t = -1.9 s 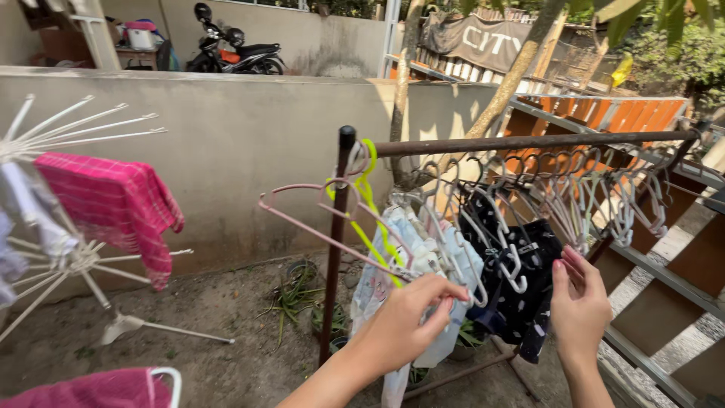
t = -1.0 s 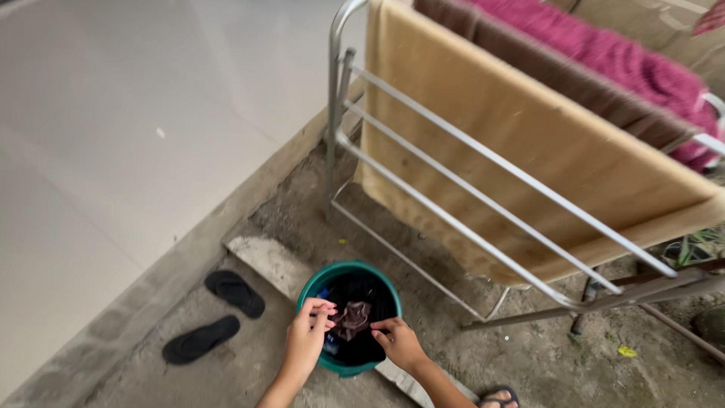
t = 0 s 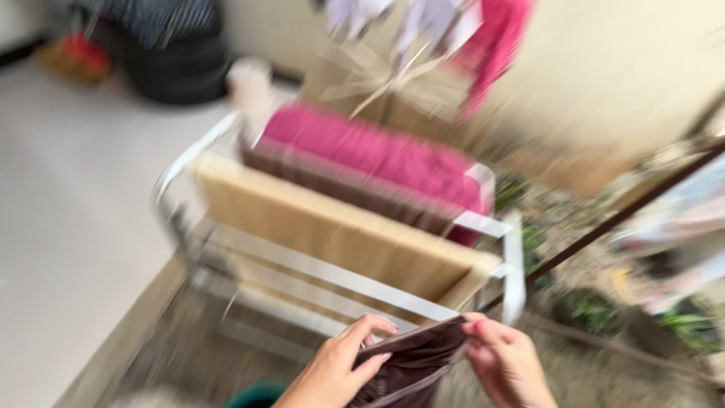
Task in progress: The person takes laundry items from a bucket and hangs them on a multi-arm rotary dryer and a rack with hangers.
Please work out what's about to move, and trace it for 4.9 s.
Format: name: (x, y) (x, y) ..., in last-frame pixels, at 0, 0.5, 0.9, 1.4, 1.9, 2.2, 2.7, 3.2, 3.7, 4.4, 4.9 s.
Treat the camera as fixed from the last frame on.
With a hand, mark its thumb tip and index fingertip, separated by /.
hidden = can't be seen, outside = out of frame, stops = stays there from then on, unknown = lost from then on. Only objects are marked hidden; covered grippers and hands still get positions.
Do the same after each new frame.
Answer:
brown underwear: (410, 365) outside outside outside outside outside outside outside outside outside outside
left hand: (380, 364)/(384, 340) outside outside outside outside outside outside outside outside outside outside
right hand: (483, 328)/(464, 326) outside outside outside outside outside outside outside outside outside outside

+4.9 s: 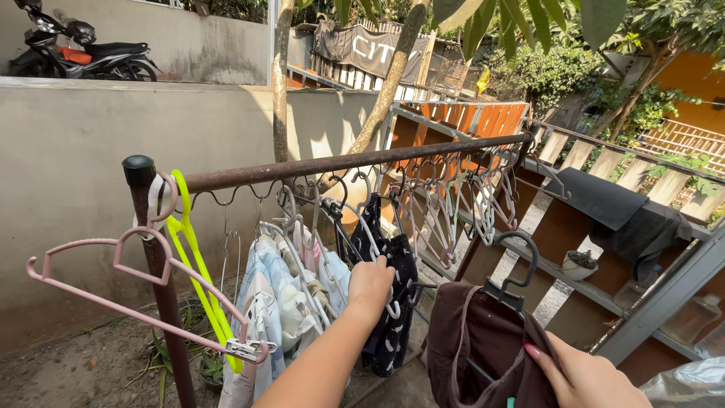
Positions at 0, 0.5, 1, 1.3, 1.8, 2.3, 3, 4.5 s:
brown underwear: (485, 351) (416, 304) (393, 324) (386, 285) (359, 229) (361, 238) hidden hidden
black plastic hanger: (502, 298) (433, 248) (405, 259) (394, 219) hidden hidden hidden hidden
left hand: (383, 282)/(388, 275) (354, 288)/(362, 284) (347, 291)/(358, 281) (346, 296)/(360, 280) (371, 326)/(376, 302) (326, 380)/(339, 365) unknown
right hand: (533, 350)/(534, 327) (450, 278)/(461, 288) (420, 292)/(428, 301) (407, 265)/(408, 265) (379, 236)/(389, 233) (392, 266)/(385, 249) outside outside

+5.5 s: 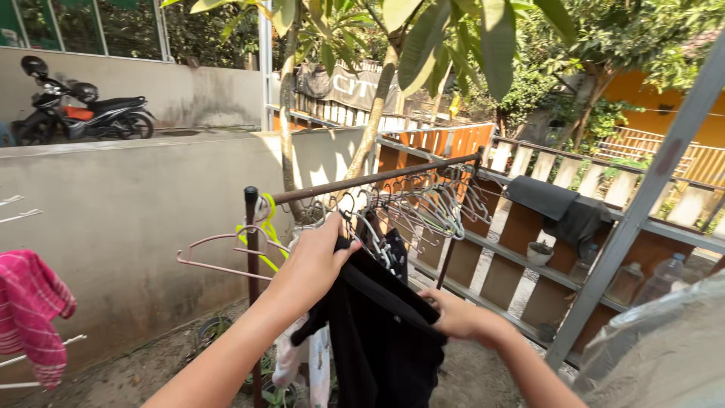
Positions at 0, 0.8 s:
plain black garment: (379, 334) (419, 351)
left hand: (354, 250)/(338, 234) (388, 313)/(400, 307)
right hand: (426, 322)/(420, 289) (479, 309)/(469, 303)

